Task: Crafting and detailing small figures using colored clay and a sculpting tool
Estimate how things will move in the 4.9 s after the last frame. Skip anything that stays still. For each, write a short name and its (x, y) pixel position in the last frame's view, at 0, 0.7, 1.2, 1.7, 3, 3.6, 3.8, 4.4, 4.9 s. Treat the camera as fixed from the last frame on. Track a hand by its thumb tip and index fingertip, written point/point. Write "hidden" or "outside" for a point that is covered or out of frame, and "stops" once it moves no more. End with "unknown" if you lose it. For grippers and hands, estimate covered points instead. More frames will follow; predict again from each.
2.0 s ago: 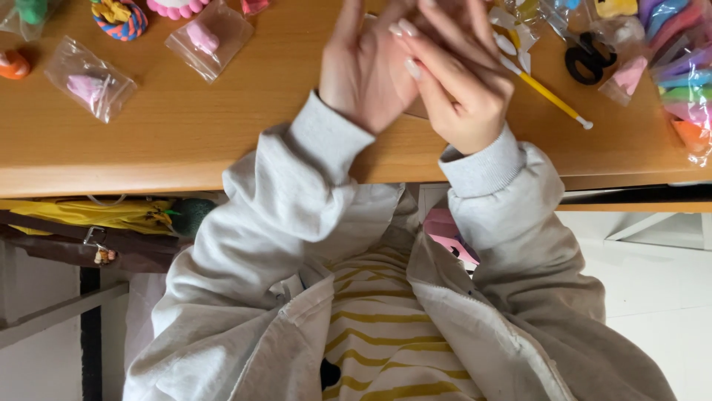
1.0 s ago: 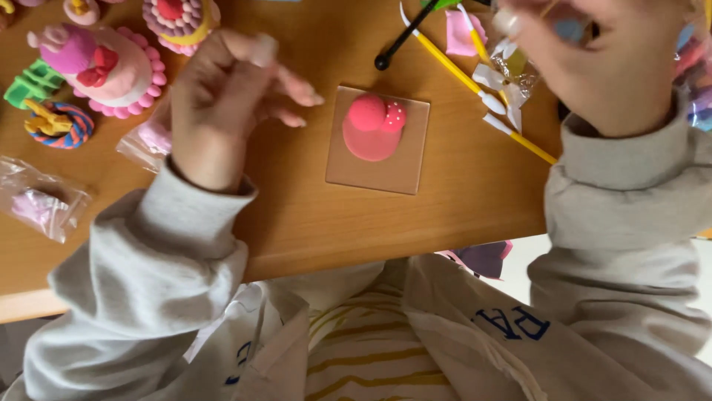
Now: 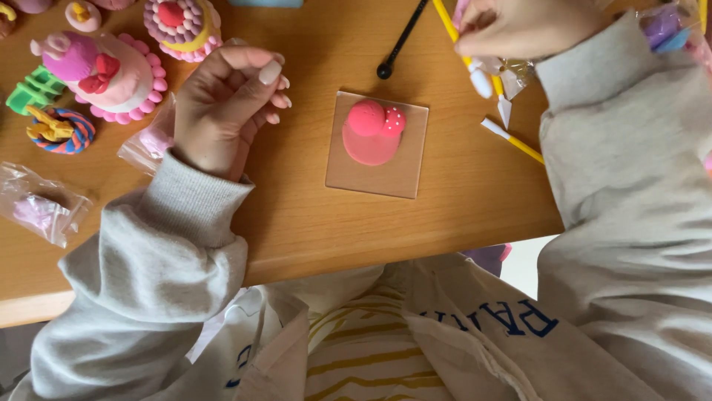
yellow sculpting tool with white knife blade: (496, 82) (496, 82) (496, 82) (496, 82) (529, 91) (522, 120) (516, 124) (511, 129) (509, 135)
yellow sculpting tool with narrow flat tip and ball end: (523, 146) (523, 146) (530, 154) (525, 129) stops
small piece of white clay: hidden (263, 74) hidden hidden hidden hidden hidden (355, 107) (352, 110)
clear plastic bag of sculpting tools: (514, 74) (514, 74) (514, 74) (527, 49) outside stops
left hand: (274, 71)/(273, 59) (250, 50)/(260, 86) (279, 76)/(276, 71) (277, 72)/(275, 74) (351, 104)/(366, 106) (336, 92)/(348, 111) (337, 89)/(352, 109) (341, 89)/(351, 103) (340, 88)/(349, 103)
right hand: (475, 48)/(483, 56) (464, 42)/(467, 39) (549, 170)/(562, 169) (508, 91)/(515, 88) (477, 93)/(459, 84) (464, 116)/(463, 95) (462, 112)/(472, 95) (446, 113)/(458, 99) (435, 112)/(442, 117)

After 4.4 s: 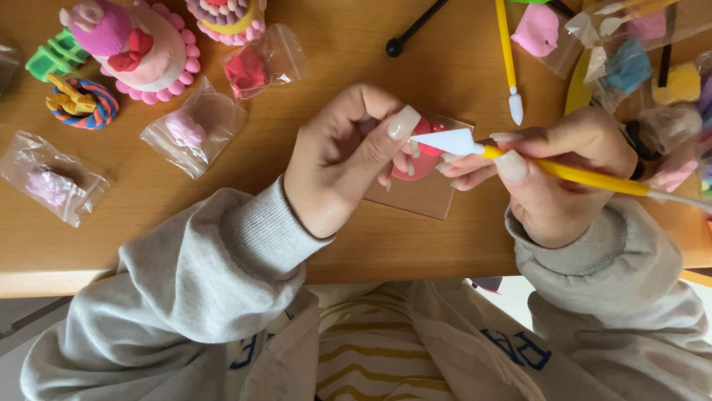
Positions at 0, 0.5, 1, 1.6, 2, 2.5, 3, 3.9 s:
yellow sculpting tool with white knife blade: (562, 170) (556, 175) (544, 178) (544, 155) (556, 140) (562, 142) (513, 214) (465, 222)
small piece of white clay: (413, 143) (408, 145) (401, 148) (398, 146) (404, 114) (406, 125) (400, 119) (397, 127)
left hand: (402, 124)/(407, 134) (401, 121)/(404, 134) (401, 116)/(402, 138) (392, 108)/(393, 143) (388, 104)/(392, 112) (399, 119)/(414, 91) (390, 111)/(412, 107) (393, 110)/(417, 119)
right hand: (509, 159)/(524, 143) (497, 155)/(500, 157) (479, 153)/(492, 174) (509, 150)/(503, 140) (518, 139)/(499, 131) (526, 132)/(519, 121) (467, 186)/(473, 172) (445, 195)/(446, 196)

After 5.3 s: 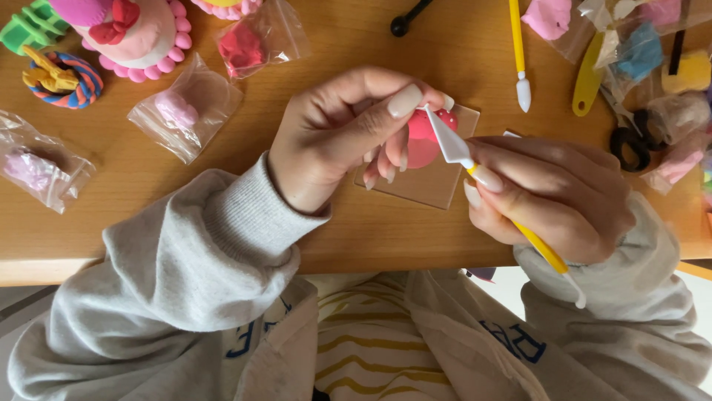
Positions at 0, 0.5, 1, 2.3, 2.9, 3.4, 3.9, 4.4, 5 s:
yellow sculpting tool with white knife blade: (512, 216) (513, 211) (507, 216) (510, 221) (503, 221) (509, 222) (523, 213) (528, 207) (574, 156)
small piece of white clay: (423, 108) (430, 109) (430, 102) (433, 115) (426, 112) (430, 109) (398, 93) hidden hidden
left hand: (407, 100)/(438, 103) (415, 111)/(437, 106) (416, 115)/(437, 101) (418, 117)/(443, 110) (412, 112)/(438, 111) (413, 113)/(436, 99) (387, 77)/(384, 92) (355, 68)/(361, 55) (381, 95)/(308, 103)
right hand: (480, 175)/(485, 172) (479, 172)/(485, 167) (480, 166)/(483, 169) (482, 182)/(492, 181) (473, 181)/(483, 181) (477, 178)/(487, 178) (490, 178)/(504, 172) (498, 170)/(505, 162) (533, 138)/(511, 130)

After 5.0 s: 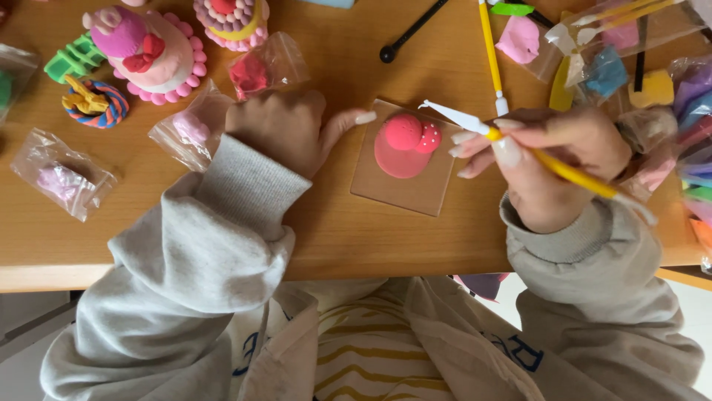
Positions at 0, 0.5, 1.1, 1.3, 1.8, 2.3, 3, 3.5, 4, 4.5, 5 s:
yellow sculpting tool with white knife blade: (540, 158) (523, 156) (532, 138) (530, 138) (531, 138) (531, 139) (526, 140) (515, 174) (510, 188) (503, 199) (493, 198)
left hand: (370, 112)/(306, 120) (404, 142)/(407, 126) (373, 95)/(361, 93) (376, 102)/(369, 100) (378, 103)/(375, 107) (370, 96)/(362, 99) (377, 101)/(381, 107) (384, 104)/(404, 106) (393, 109)/(416, 110) (395, 119)/(425, 118) (403, 138)/(448, 142)
right hand: (503, 142)/(486, 138) (475, 152)/(479, 140) (491, 127)/(494, 120) (492, 127)/(494, 120) (492, 127)/(495, 120) (492, 128)/(493, 118) (487, 131)/(486, 121) (470, 148)/(459, 154) (477, 168)/(479, 159) (473, 188)/(481, 171) (520, 181)/(481, 178)

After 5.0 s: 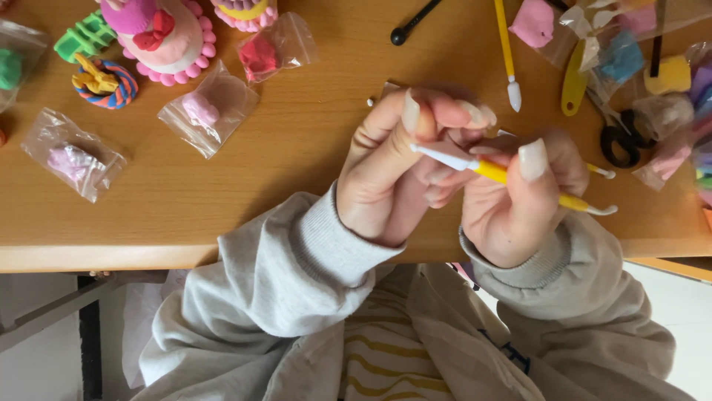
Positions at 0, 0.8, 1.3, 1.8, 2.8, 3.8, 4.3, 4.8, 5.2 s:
yellow sculpting tool with white knife blade: (506, 176) (522, 185) (484, 144) (482, 126) (530, 153) (526, 121) (539, 110) (534, 116) (545, 134)
left hand: (416, 112)/(463, 114) (412, 123)/(443, 118) (399, 110)/(424, 119) (379, 82)/(410, 90) (369, 74)/(464, 50) (402, 87)/(490, 61) (410, 96)/(474, 76) (439, 111)/(460, 87) (430, 102)/(430, 99)
right hand: (534, 158)/(494, 156) (526, 172)/(510, 157) (508, 120)/(452, 145) (503, 102)/(468, 114) (512, 131)/(501, 117) (544, 91)/(476, 117) (564, 73)/(499, 108) (549, 78)/(483, 95) (543, 94)/(512, 108)

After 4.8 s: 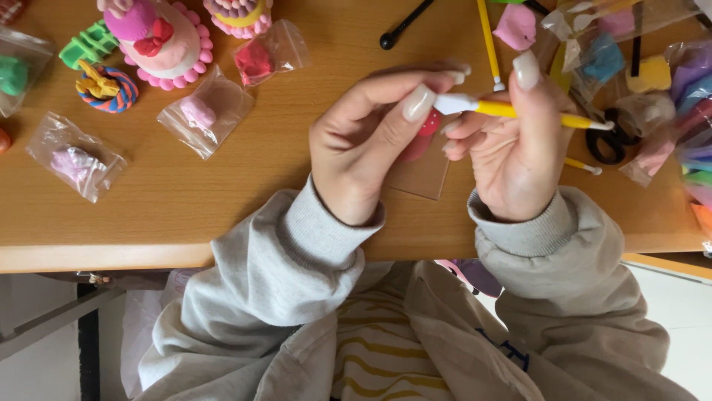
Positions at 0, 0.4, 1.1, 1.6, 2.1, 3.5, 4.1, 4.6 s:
yellow sculpting tool with white knife blade: (514, 111) (524, 128) (529, 122) (531, 114) (536, 109) (514, 110) (527, 109) (527, 108)
left hand: (420, 105)/(439, 82) (412, 97)/(412, 94) (348, 66)/(376, 64) (341, 65)/(345, 73) (336, 64)/(326, 70) (349, 62)/(357, 67) (347, 147)/(351, 119) (338, 162)/(341, 118)
right hand: (526, 75)/(466, 93) (520, 90)/(493, 104) (525, 86)/(492, 105) (525, 74)/(491, 105) (536, 75)/(519, 97) (497, 73)/(480, 108) (516, 73)/(481, 97) (513, 74)/(485, 101)

